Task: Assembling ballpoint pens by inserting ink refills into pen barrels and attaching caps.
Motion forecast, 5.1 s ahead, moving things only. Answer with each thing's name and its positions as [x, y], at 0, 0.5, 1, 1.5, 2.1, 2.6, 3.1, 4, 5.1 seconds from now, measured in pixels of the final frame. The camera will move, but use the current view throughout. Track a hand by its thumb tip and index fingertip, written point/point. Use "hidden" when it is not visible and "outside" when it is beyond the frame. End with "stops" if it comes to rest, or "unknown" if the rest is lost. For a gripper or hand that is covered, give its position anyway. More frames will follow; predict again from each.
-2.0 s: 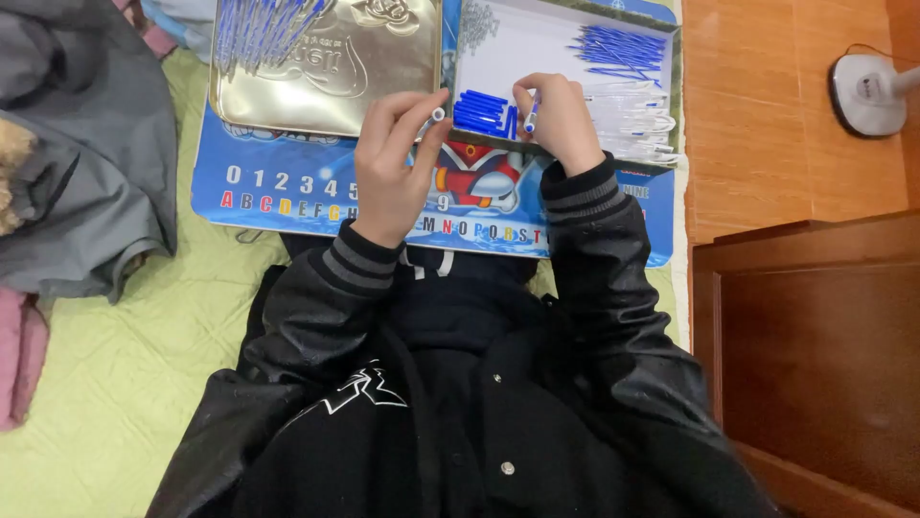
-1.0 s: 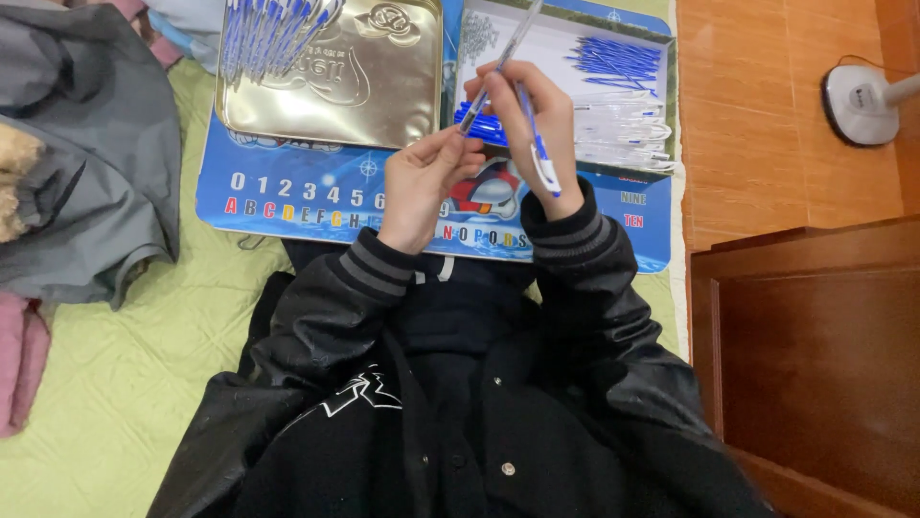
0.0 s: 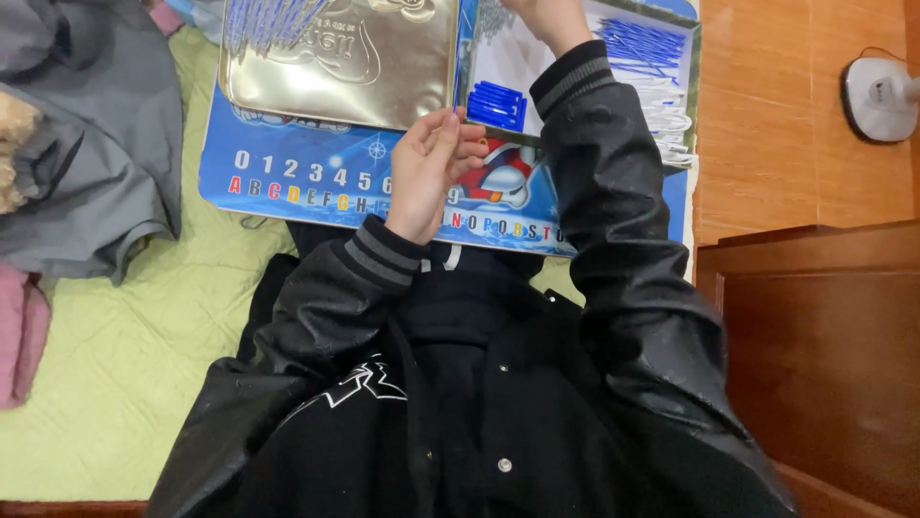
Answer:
blue and white ballpoint pen: [558, 87] [517, 127] [607, 146] [672, 159] [686, 146] [642, 179] outside [638, 243] [561, 238]
clear-barrel pen with white clip: [502, 36] [461, 78] [568, 115] [641, 140] hidden hidden hidden hidden hidden
thin blue ink refill: [461, 75] [429, 75] hidden hidden hidden hidden hidden hidden hidden
clear-barrel pen with white clip: hidden hidden hidden hidden hidden outside [487, 104] [490, 120] [482, 139]
blue pen plunger: hidden hidden hidden hidden hidden outside [521, 77] [420, 108] [485, 136]
left hand: [450, 117]/[462, 110] [463, 119]/[475, 113] [469, 124]/[484, 110] [478, 128]/[494, 115] outside/[329, 4] outside/[344, 11] [502, 105]/[492, 91] [469, 112]/[457, 90] [498, 136]/[488, 116]
right hand: [498, 7]/[515, 23] [449, 97]/[439, 84] unknown

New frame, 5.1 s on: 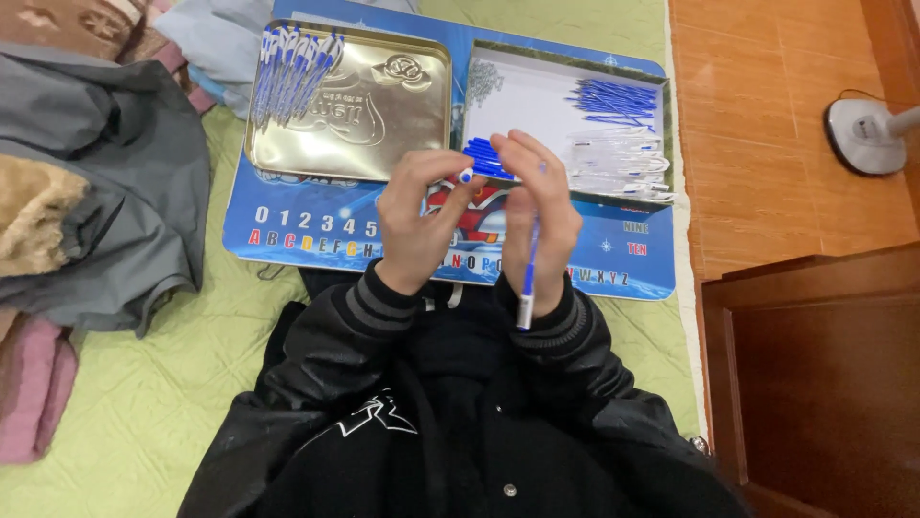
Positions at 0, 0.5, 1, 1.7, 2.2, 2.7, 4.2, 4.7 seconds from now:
blue and white ballpoint pen: [532, 259] [527, 217] [493, 208] [494, 204] [652, 119] [551, 65] [624, 168] [609, 177]
clear-barrel pen with white clip: [463, 180] [438, 164] [420, 163] [468, 142] [586, 50] [510, 37] [611, 144] hidden
thin blue ink refill: hidden hidden hidden [440, 156] [472, 137] [443, 133] hidden hidden
blue pen plunger: [466, 177] [482, 153] hidden hidden hidden hidden hidden hidden
left hand: [478, 177]/[466, 160] [446, 162]/[447, 152] [435, 156]/[432, 145] [420, 156]/[420, 160] [455, 173]/[466, 168] [439, 165]/[452, 166] [431, 159]/[454, 145] [328, 79]/[339, 61]
right hand: [515, 185]/[496, 151] [488, 159]/[488, 149] [464, 171]/[463, 163] [457, 144]/[453, 112] [617, 20]/[584, 18] [495, 45]/[504, 70] [618, 151]/[614, 146] [603, 148]/[596, 144]

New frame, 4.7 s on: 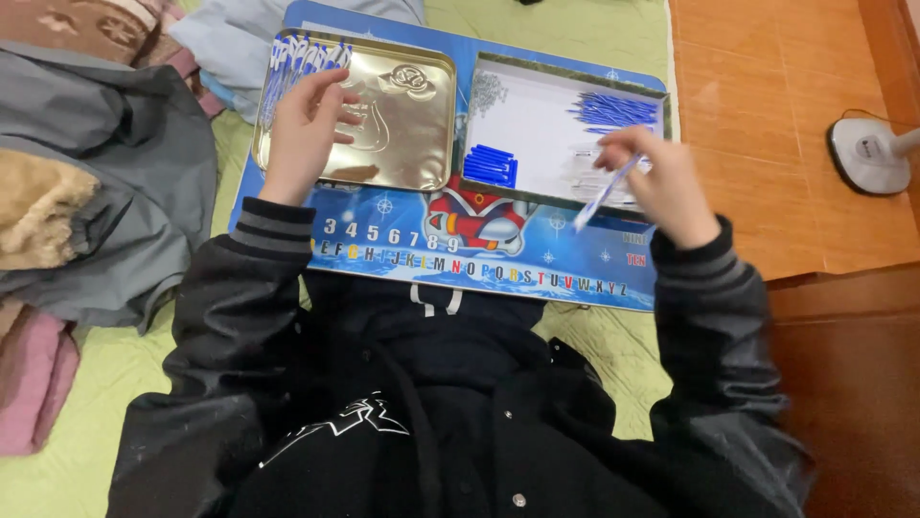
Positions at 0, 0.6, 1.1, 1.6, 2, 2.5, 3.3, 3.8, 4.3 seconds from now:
blue and white ballpoint pen: [609, 189] [454, 378] [482, 343] [559, 246] [537, 246] [584, 238] [560, 249] [553, 225] [537, 162]
clear-barrel pen with white clip: hidden hidden [354, 78] [526, 229] [507, 233] [479, 146] [487, 175] [494, 176] [446, 146]
blue pen plunger: hidden hidden [371, 59] [568, 214] [541, 214] [487, 112] [449, 170] [511, 176] [502, 140]
left hand: [337, 88]/[349, 71] [329, 104]/[338, 113] [335, 102]/[344, 97] [500, 252]/[528, 221] [496, 242]/[512, 218] [481, 175]/[478, 135] [494, 179]/[493, 159] [501, 181]/[498, 160] [450, 162]/[450, 145]
right hand: [604, 160]/[597, 156] [418, 398]/[420, 388] [446, 346]/[445, 342] [519, 228]/[524, 246] [503, 240]/[515, 244] [583, 218]/[538, 188] [516, 195]/[514, 188] [527, 184]/[513, 154] [498, 142]/[501, 142]

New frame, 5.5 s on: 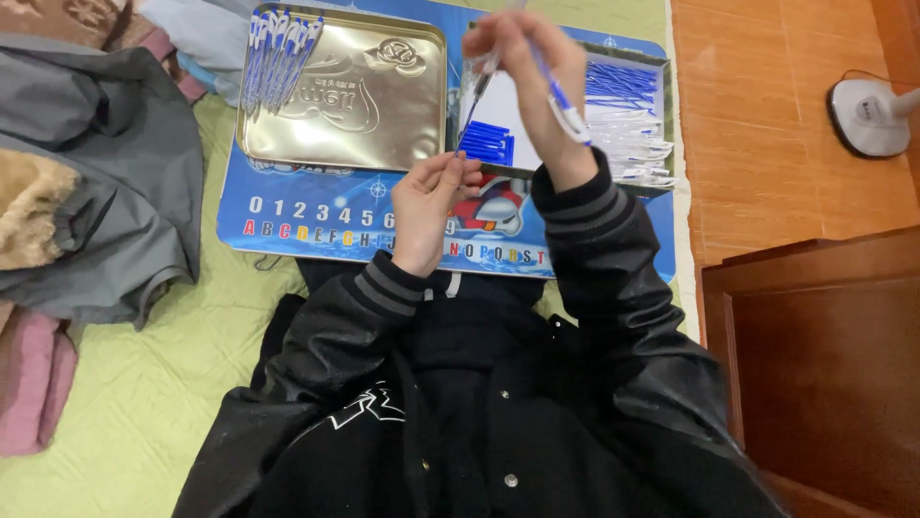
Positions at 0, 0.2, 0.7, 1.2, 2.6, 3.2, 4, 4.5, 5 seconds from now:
blue and white ballpoint pen: [553, 86] [637, 48] [539, 38] [526, 55] [664, 110] [649, 171] [701, 146] [681, 144] [599, 195]
clear-barrel pen with white clip: [492, 58] [554, 19] [504, 23] [511, 66] [648, 115] hidden hidden hidden hidden
thin blue ink refill: [470, 112] [462, 111] [445, 117] [435, 120] hidden hidden hidden hidden hidden
left hand: [458, 162]/[465, 154] [453, 161]/[460, 153] [439, 157]/[447, 152] [435, 157]/[443, 154] [425, 152]/[436, 142] [271, 42]/[275, 38] [296, 69]/[293, 77] [289, 69]/[292, 87] [411, 135]/[413, 122]
right hand: [501, 32]/[477, 34] outside [486, 30]/[501, 51] [489, 59]/[500, 84] [640, 97]/[644, 98] [619, 175]/[616, 169] [678, 121]/[670, 118] [657, 119]/[650, 114] [564, 154]/[558, 129]

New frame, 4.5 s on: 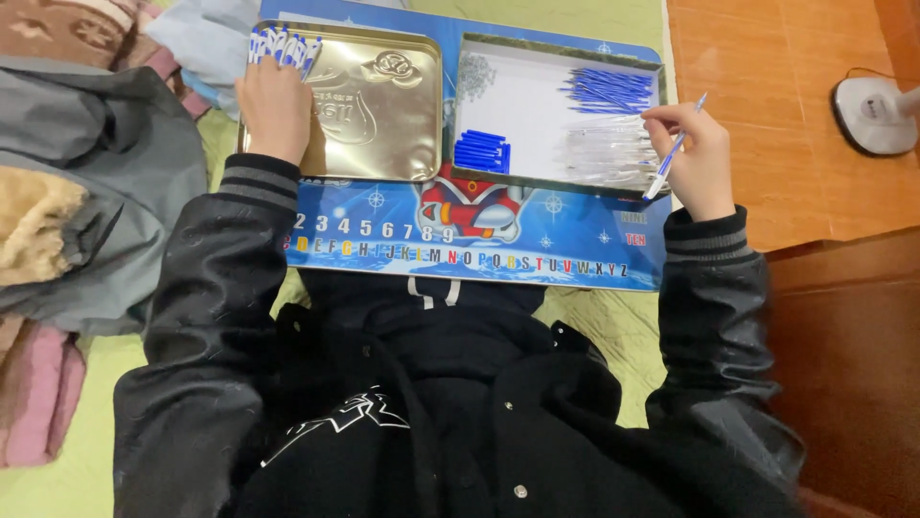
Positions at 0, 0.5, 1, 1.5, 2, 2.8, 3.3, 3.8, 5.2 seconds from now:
blue and white ballpoint pen: [676, 147] [592, 199] [533, 238] [564, 246] [538, 235] [517, 240] [586, 212] [528, 154] [533, 176]
clear-barrel pen with white clip: hidden [431, 118] [484, 218] [460, 170] [455, 177] [460, 189] [451, 180] [435, 171] [490, 112]
blue pen plunger: hidden [467, 92] [514, 207] [410, 155] [423, 176] [482, 190] [539, 155] [508, 162] hidden
left hand: [288, 80]/[292, 98] [405, 143]/[407, 130] [485, 231]/[491, 206] [453, 174]/[449, 142] [461, 182]/[463, 156] [463, 192]/[472, 172] [447, 187]/[460, 164] [441, 182]/[446, 155] [462, 192]/[477, 188]
right hand: [651, 122]/[644, 118] [556, 159]/[550, 135] [479, 218]/[475, 196] [518, 191]/[489, 174] [480, 184]/[475, 174] [472, 188]/[467, 174] [540, 150]/[530, 149] [508, 144]/[516, 135] [483, 127]/[483, 127]

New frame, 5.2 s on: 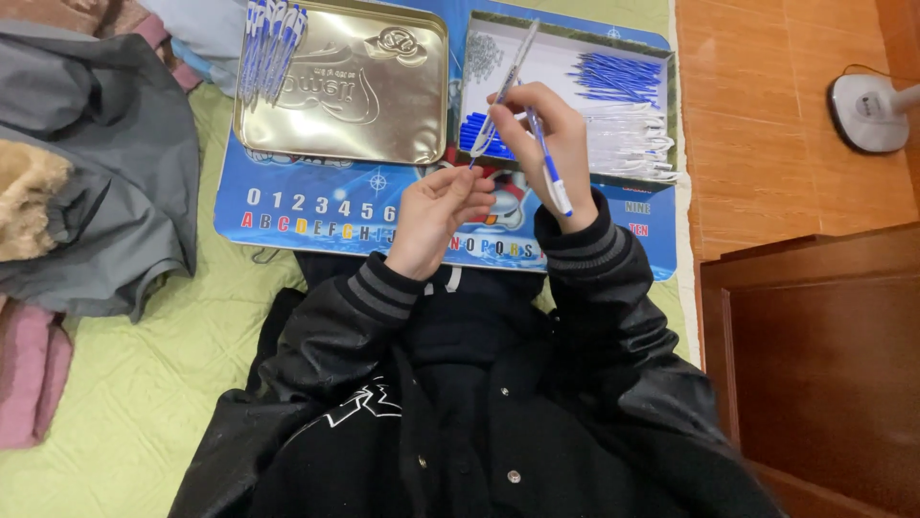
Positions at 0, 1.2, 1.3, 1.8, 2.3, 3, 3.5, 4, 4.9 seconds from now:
blue and white ballpoint pen: [546, 158] [507, 19] [511, 33] [536, 117] [650, 101] [662, 155] [649, 147] [546, 209] [532, 225]
clear-barrel pen with white clip: [505, 89] [482, 18] [485, 25] [506, 73] hidden hidden hidden hidden hidden
thin blue ink refill: [480, 147] [458, 104] [446, 104] hidden hidden hidden hidden hidden hidden
clear-barrel pen with white clip: hidden hidden hidden hidden hidden hidden hidden [474, 190] [458, 154]
left hand: [470, 173]/[484, 170] [445, 169]/[460, 163] [439, 165]/[454, 159] [457, 169]/[487, 161] [428, 152]/[457, 161] [292, 51]/[275, 49] [276, 66]/[280, 73] [460, 198]/[471, 179] [464, 159]/[460, 136]
right hand: [497, 105]/[496, 105] [477, 21]/[484, 22] [476, 5]/outside [498, 83]/[494, 73] [632, 80]/[636, 73] [638, 143]/[637, 132] [626, 123]/[621, 119] [497, 174]/[491, 167] [487, 174]/[489, 162]

